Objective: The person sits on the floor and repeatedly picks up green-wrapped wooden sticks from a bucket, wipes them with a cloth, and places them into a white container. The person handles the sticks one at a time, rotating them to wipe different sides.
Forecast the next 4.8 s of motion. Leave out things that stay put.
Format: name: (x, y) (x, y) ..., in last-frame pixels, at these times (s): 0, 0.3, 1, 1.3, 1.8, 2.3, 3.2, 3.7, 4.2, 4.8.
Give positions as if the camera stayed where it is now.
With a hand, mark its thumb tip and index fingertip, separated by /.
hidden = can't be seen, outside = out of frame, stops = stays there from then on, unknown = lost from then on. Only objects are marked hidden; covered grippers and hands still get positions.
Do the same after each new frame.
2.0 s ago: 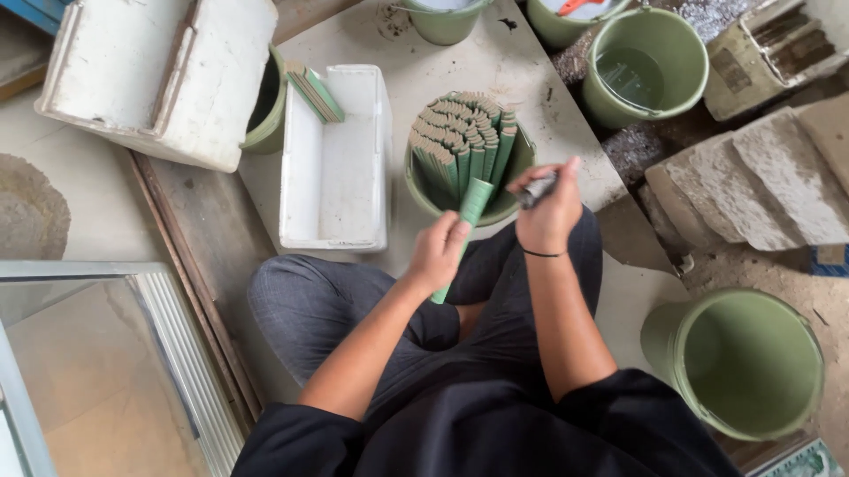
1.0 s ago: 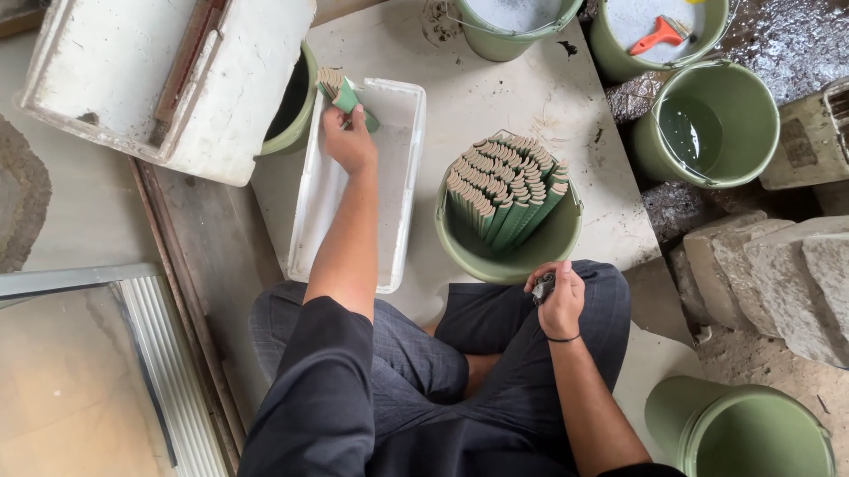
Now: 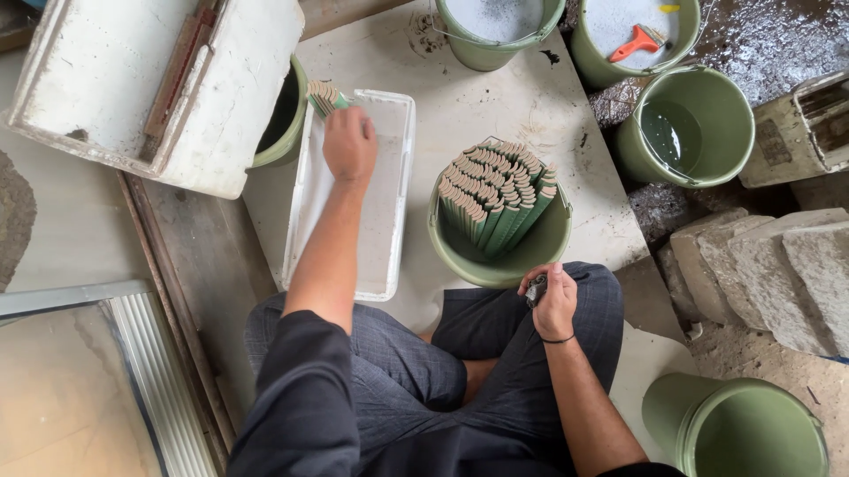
gray wiping cloth: (536, 290) (535, 287) (533, 285) (532, 285) (532, 292) (528, 297) (527, 294) (532, 264) (551, 261) (528, 265)
green stick with tan back: (346, 107) (355, 125) stops
left hand: (368, 124)/(361, 122) (340, 112)/(332, 111) (343, 107)/(341, 109) (366, 100)/(375, 100) (487, 253)/(487, 209) (486, 265)/(498, 239) (486, 257)/(490, 243) (523, 258)/(532, 249) (509, 305)/(514, 290) (496, 298)/(490, 278)
right hand: (560, 260)/(530, 277) (557, 259)/(529, 276) (556, 258)/(528, 276) (554, 256)/(526, 275) (553, 263)/(526, 279) (550, 268)/(521, 284) (548, 265)/(522, 281) (510, 264)/(522, 239) (544, 250)/(551, 231) (574, 245)/(505, 248)

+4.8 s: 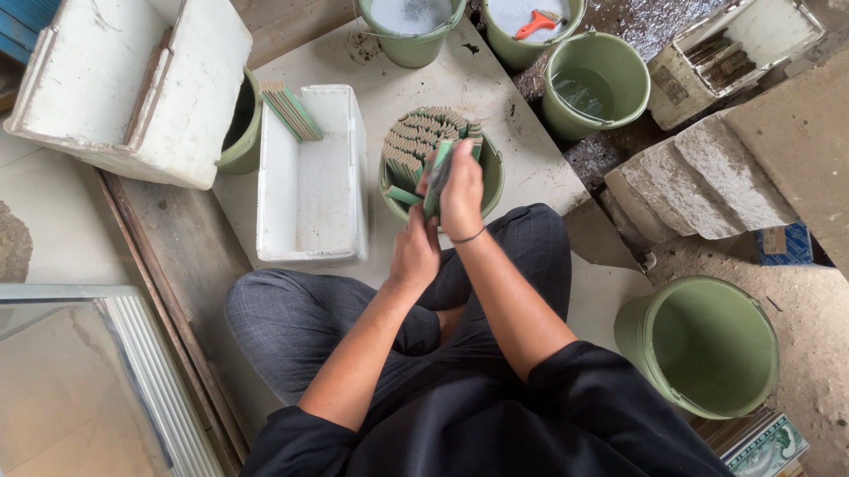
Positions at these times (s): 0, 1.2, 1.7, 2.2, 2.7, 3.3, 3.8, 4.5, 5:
gray wiping cloth: (444, 170) (466, 169) (425, 201) (415, 229) (427, 237) (435, 207) (454, 183) (470, 187) (477, 174)
green stick with tan back: (436, 182) (444, 195) (432, 188) (406, 240) (372, 215) (439, 190) (454, 187) (453, 201) (455, 219)
left hand: (435, 219)/(429, 206) (431, 230)/(430, 221) (436, 235)/(433, 231) (378, 179)/(400, 200) (310, 171)/(346, 176) (419, 228)/(416, 211) (448, 247)/(441, 248) (433, 234)/(460, 244) (458, 263)/(454, 260)
right hand: (472, 141)/(426, 163) (498, 143)/(468, 138) (440, 168)/(418, 186) (399, 225)/(408, 240) (412, 233)/(417, 244) (447, 182)/(466, 173) (470, 157)/(482, 136) (447, 188)/(475, 152) (466, 161)/(477, 124)

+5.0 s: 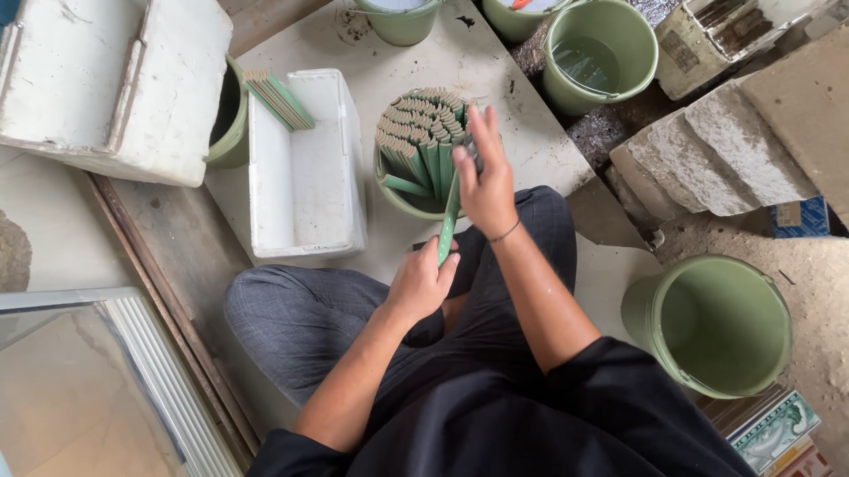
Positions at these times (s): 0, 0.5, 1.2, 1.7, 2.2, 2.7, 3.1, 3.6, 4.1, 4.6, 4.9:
gray wiping cloth: (472, 162) (507, 171) (452, 220) (475, 176) (465, 167) (458, 180) (494, 175) (475, 181) (466, 194) (451, 229) (449, 227)
green stick with tan back: (451, 209) (420, 192) (388, 162) (408, 159) (475, 191) (467, 190) (473, 219) (472, 217) (376, 176) (281, 78) (295, 93)
left hand: (457, 255)/(453, 251) (428, 243)/(434, 241) (440, 223)/(417, 213) (426, 211)/(414, 207) (461, 241)/(443, 210) (451, 244)/(444, 257) (458, 260)/(446, 266) (456, 282)/(467, 279) (344, 147)/(333, 142) (263, 57)/(253, 41) (276, 69)/(276, 64)
right hand: (460, 148)/(471, 107) (513, 163)/(511, 152) (453, 215)/(462, 173) (479, 176)/(480, 155) (473, 162)/(467, 174) (490, 153)/(463, 171) (528, 150)/(494, 177) (495, 144)/(478, 173) (484, 166)/(464, 178) (452, 203)/(440, 218) (453, 201)/(440, 218)

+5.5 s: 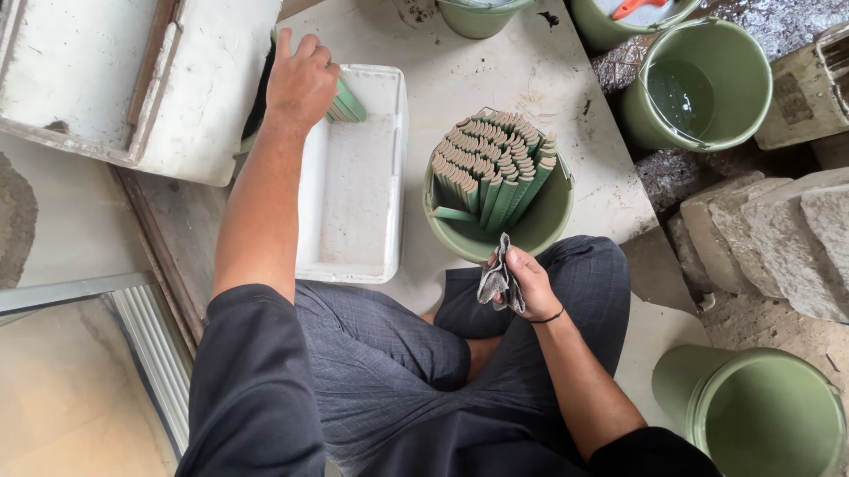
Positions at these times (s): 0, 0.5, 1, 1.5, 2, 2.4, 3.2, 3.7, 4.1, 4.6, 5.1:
gray wiping cloth: (500, 278) (503, 277) (504, 274) (504, 273) (509, 260) (521, 238) (582, 252) (551, 246) (495, 256) (466, 288) (482, 268)
green stick with tan back: (346, 97) (349, 102) (348, 99) (349, 105) (351, 113) stops
green stick with tan back: (455, 213) (455, 213) (455, 213) (455, 213) (458, 219) (509, 269) (541, 274) (522, 271) (517, 230) (464, 248) (468, 252)
left hand: (330, 81)/(323, 81) (322, 83)/(327, 86) (322, 85)/(337, 67) (341, 96)/(370, 66) (442, 223)/(436, 220) (529, 250)/(525, 245) (512, 309)/(497, 320) (517, 305)/(502, 290) (486, 307)/(483, 286) (466, 241)/(460, 236) (482, 259)/(477, 256)
right hand: (508, 253)/(488, 264) (511, 252)/(491, 264) (514, 247)/(493, 260) (516, 247)/(494, 260) (528, 239)/(513, 247) (548, 230)/(520, 215) (662, 219)/(589, 249) (610, 229)/(558, 214) (552, 238)/(503, 234) (511, 255)/(480, 287) (513, 246)/(487, 279)

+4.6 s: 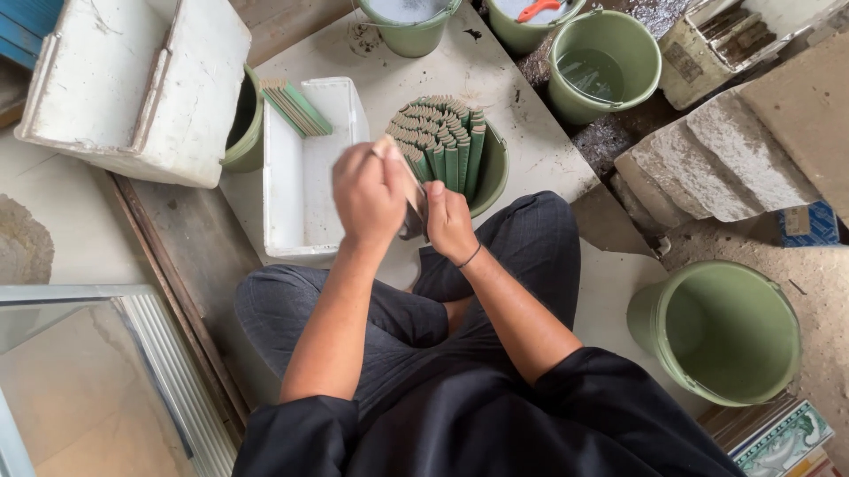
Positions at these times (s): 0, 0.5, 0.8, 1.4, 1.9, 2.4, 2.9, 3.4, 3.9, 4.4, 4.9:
gray wiping cloth: (414, 216) (419, 188) (415, 209) (445, 184) (468, 164) (432, 194) (408, 235) (428, 218) (464, 200) (448, 184) (501, 203)
green stick with tan back: (405, 179) (406, 177) (402, 188) (415, 200) (459, 196) (452, 167) (387, 182) (389, 193) (385, 218) (436, 248) (281, 120)
left hand: (391, 149)/(391, 154) (405, 161)/(407, 168) (385, 165)/(399, 172) (384, 204)/(369, 212) (454, 230)/(448, 212) (448, 230)/(440, 233) (369, 163)/(392, 161) (361, 177)/(373, 159) (347, 178)/(342, 154) (434, 213)/(418, 175) (271, 72)/(272, 55)
right hand: (442, 177)/(428, 217) (437, 161)/(428, 202) (430, 172)/(430, 211) (447, 161)/(463, 189) (509, 144)/(478, 159) (468, 162)/(442, 195) (417, 204)/(422, 233) (443, 199)/(444, 225) (497, 172)/(470, 208) (470, 156)/(455, 190) (539, 178)/(501, 194)

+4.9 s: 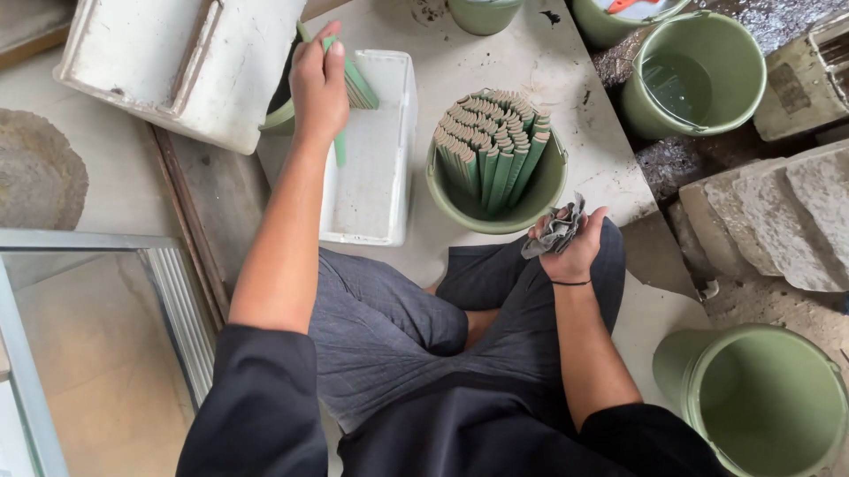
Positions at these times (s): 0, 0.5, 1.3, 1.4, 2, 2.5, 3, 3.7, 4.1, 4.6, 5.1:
gray wiping cloth: (556, 228) (542, 223) (540, 222) (540, 223) (542, 230) (541, 237) (539, 238) (548, 200) (544, 194) (576, 186) (570, 164)
green stick with tan back: (336, 103) (365, 78) stops
green stick with tan back: hidden hidden hidden hidden hidden hidden hidden (508, 201) (518, 198) (525, 230) (537, 189)
left hand: (333, 48)/(336, 26) (351, 57)/(355, 46) (357, 67)/(347, 61) (350, 66)/(347, 66) (443, 162)/(467, 119) (460, 195)/(478, 161) (494, 194)/(506, 154) (513, 192)/(518, 184) (509, 208)/(512, 177) (499, 235)/(494, 260) (501, 228)/(487, 226)
right hand: (605, 209)/(558, 219) (591, 198)/(545, 215) (587, 197)/(541, 215) (586, 198)/(542, 214) (588, 208)/(539, 220) (586, 212)/(537, 224) (581, 212)/(537, 224) (584, 191)/(560, 185) (614, 166)/(550, 194) (645, 147)/(580, 190) (615, 151)/(572, 136)

